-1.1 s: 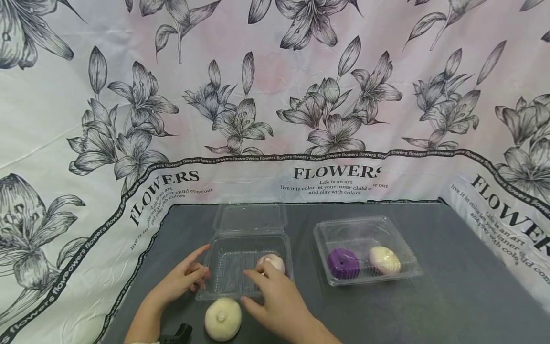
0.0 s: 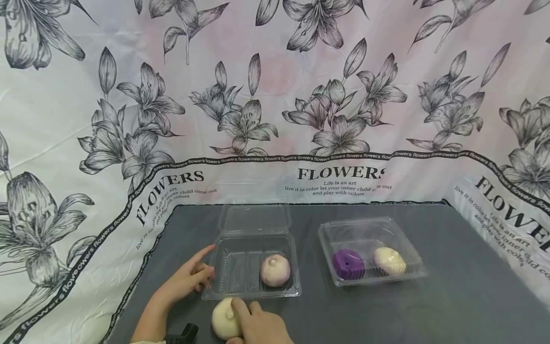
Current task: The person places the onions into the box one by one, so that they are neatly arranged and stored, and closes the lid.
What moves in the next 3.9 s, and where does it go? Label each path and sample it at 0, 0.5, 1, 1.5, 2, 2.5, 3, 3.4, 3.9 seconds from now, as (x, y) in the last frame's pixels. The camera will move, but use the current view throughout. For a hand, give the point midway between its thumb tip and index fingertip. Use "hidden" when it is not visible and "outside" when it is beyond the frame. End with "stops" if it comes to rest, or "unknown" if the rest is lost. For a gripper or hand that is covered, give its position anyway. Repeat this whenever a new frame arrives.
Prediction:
pale white peeled onion: (229, 318) (229, 320) (222, 327) (225, 305) (237, 266) (236, 254) (234, 264) (231, 265) (232, 269)
right hand: (234, 321) (232, 322) (225, 332) (231, 304) (245, 266) (243, 253) (239, 261) (237, 262) (245, 250)

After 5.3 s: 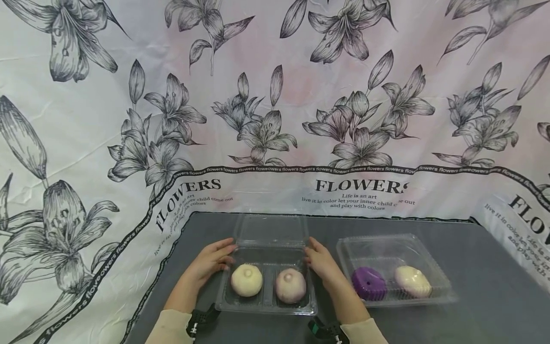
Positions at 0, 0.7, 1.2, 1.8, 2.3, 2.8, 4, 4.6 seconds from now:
left hand: (238, 241) (238, 238) (238, 239) (238, 240) (239, 242) (238, 244) (236, 244) (230, 256)
right hand: (313, 242) (312, 240) (312, 239) (311, 241) (311, 244) (310, 246) (312, 247) (311, 254)

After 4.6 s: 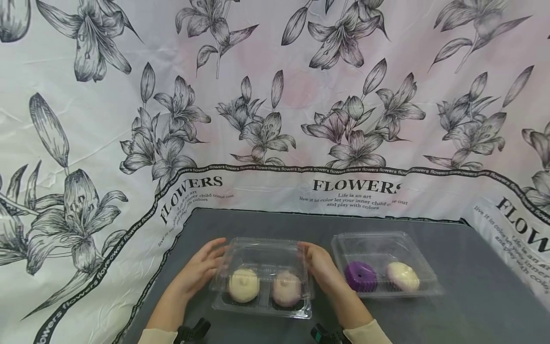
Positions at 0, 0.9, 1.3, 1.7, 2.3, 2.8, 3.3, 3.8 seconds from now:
pinkish-purple peeled onion: (286, 289) (286, 289) (286, 289) (288, 286) (288, 286) (287, 284) (296, 279) (310, 273)
pale white peeled onion: (244, 285) (244, 285) (244, 285) (243, 287) (249, 285) (247, 285) (259, 282) (276, 274)
clear plastic clamshell box: (265, 277) (262, 278) (266, 277) (265, 278) (266, 277) (266, 273) (277, 269) (294, 263)
left hand: (230, 249) (226, 282) (227, 298) (224, 309) (226, 306) (227, 300) (242, 294) (259, 290)
right hand: (306, 248) (310, 281) (315, 310) (316, 308) (314, 308) (314, 304) (321, 300) (333, 306)

